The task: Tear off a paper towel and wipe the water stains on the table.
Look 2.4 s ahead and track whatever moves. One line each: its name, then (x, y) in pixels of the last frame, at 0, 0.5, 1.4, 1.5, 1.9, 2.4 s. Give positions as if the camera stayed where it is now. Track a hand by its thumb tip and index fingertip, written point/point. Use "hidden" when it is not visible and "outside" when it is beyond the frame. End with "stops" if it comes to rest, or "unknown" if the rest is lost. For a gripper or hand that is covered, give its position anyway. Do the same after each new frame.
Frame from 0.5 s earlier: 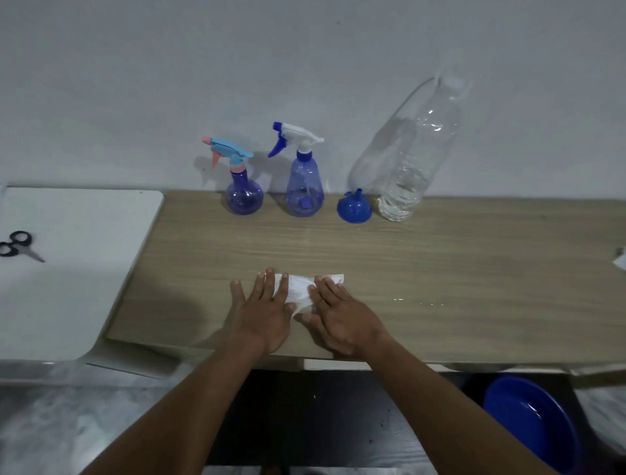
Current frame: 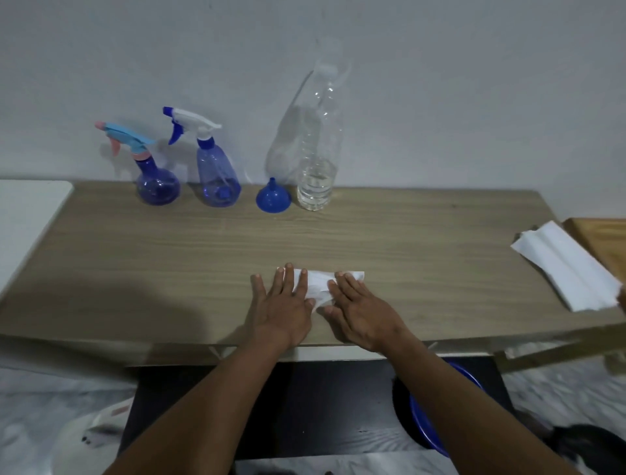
folded white paper towel: (320, 285) (360, 307) (412, 320) (452, 323) outside outside
left hand: (311, 295)/(302, 267) (348, 318)/(339, 287) (392, 312)/(399, 309) (430, 314)/(435, 312) outside outside
right hand: (328, 303)/(334, 281) (374, 325)/(371, 301) (433, 334)/(431, 333) (472, 342)/(470, 341) outside outside

